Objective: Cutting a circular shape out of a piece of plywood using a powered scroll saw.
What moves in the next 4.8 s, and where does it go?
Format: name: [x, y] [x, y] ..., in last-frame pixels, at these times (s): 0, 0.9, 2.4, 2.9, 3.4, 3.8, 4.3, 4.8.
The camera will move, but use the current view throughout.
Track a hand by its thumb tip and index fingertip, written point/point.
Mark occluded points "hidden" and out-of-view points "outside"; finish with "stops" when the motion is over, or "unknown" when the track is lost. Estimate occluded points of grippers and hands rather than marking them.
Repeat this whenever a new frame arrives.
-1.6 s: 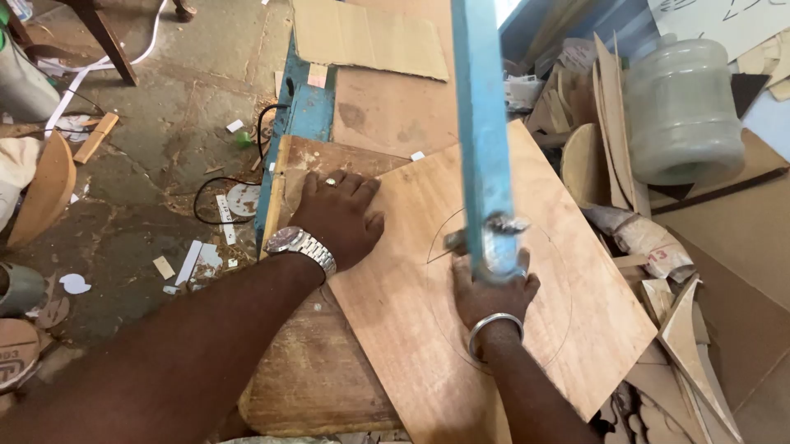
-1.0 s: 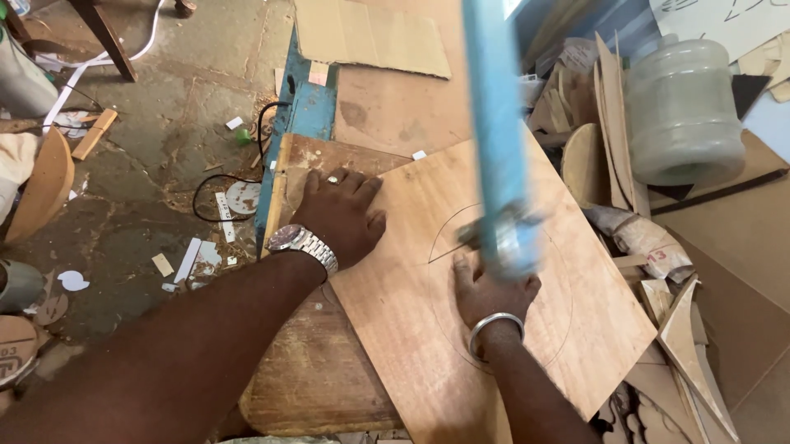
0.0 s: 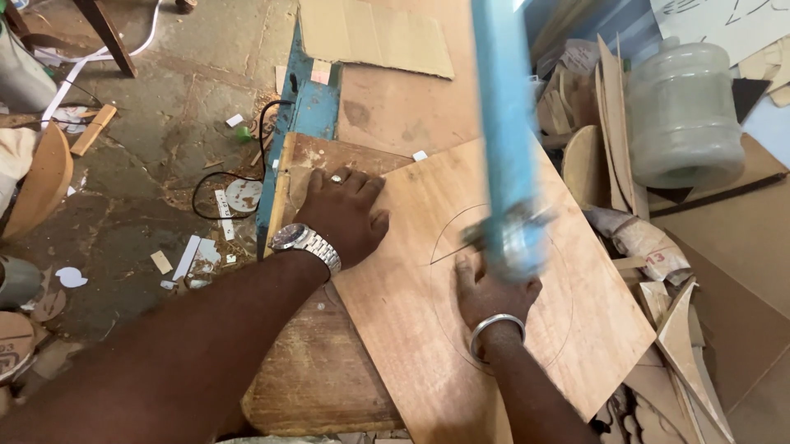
plywood sheet with drawn circle: [486, 290] [485, 291] [486, 287] [480, 281] [482, 287] [485, 286] [484, 291] [470, 289]
left hand: [383, 215]/[376, 178] [381, 214]/[375, 175] [381, 205]/[376, 169] [379, 200]/[374, 167] [379, 201]/[376, 168] [384, 208]/[372, 164] stops
right hand: [459, 262]/[480, 263] [462, 262]/[520, 256] [458, 253]/[474, 274] [455, 285]/[478, 261] [454, 289]/[481, 270] [456, 285]/[481, 252] [455, 291]/[482, 257] [447, 292]/[477, 259]

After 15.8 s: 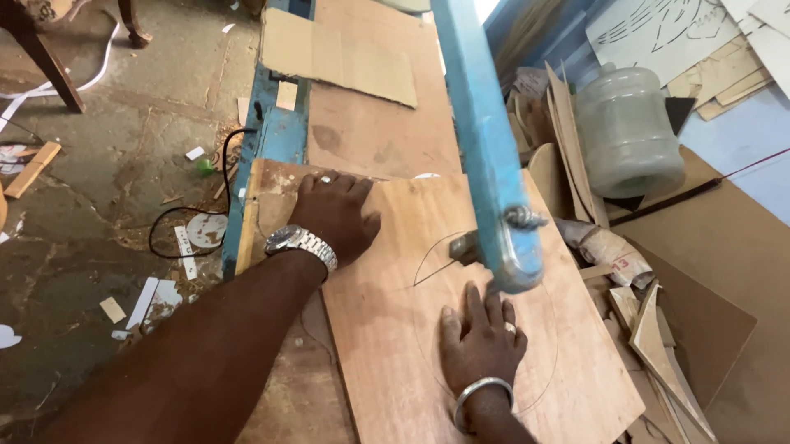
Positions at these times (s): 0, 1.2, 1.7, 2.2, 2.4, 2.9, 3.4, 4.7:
right hand: [447, 314]/[473, 286] [449, 311]/[469, 309] [449, 310]/[476, 296] [449, 310]/[474, 302] [450, 309]/[468, 314] [447, 311]/[476, 283] [447, 311]/[474, 287] [447, 309]/[471, 300]

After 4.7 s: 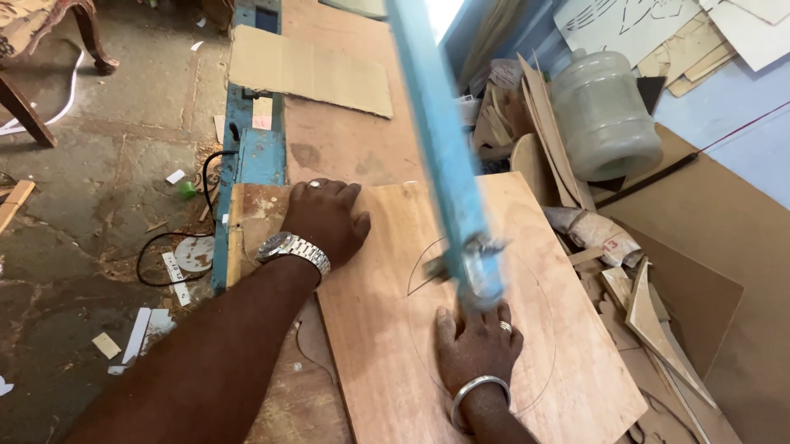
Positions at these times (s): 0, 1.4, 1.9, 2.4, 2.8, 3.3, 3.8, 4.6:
right hand: [442, 313]/[465, 302] [444, 312]/[469, 285] [443, 312]/[470, 284] [442, 311]/[468, 284] [443, 313]/[468, 288] [443, 311]/[461, 325] [442, 312]/[461, 307] [445, 311]/[471, 286]

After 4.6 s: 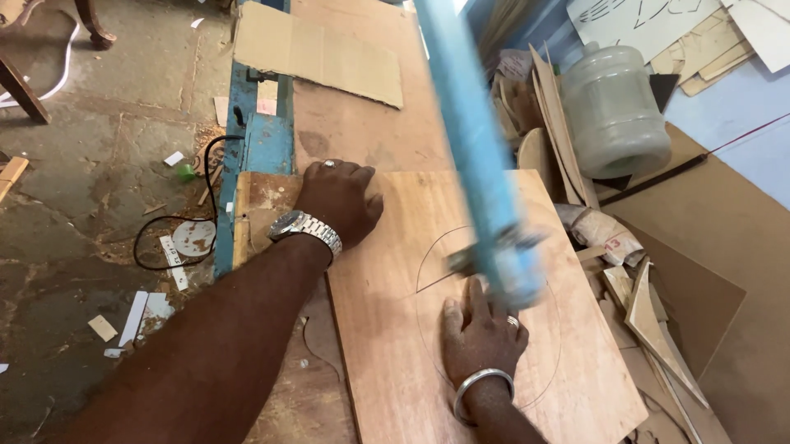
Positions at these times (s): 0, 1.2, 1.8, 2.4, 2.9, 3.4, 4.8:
right hand: [450, 304]/[476, 279] [452, 303]/[478, 277] [450, 305]/[467, 311] [451, 303]/[472, 304] [449, 302]/[466, 302] [450, 304]/[472, 290] [450, 302]/[478, 278]

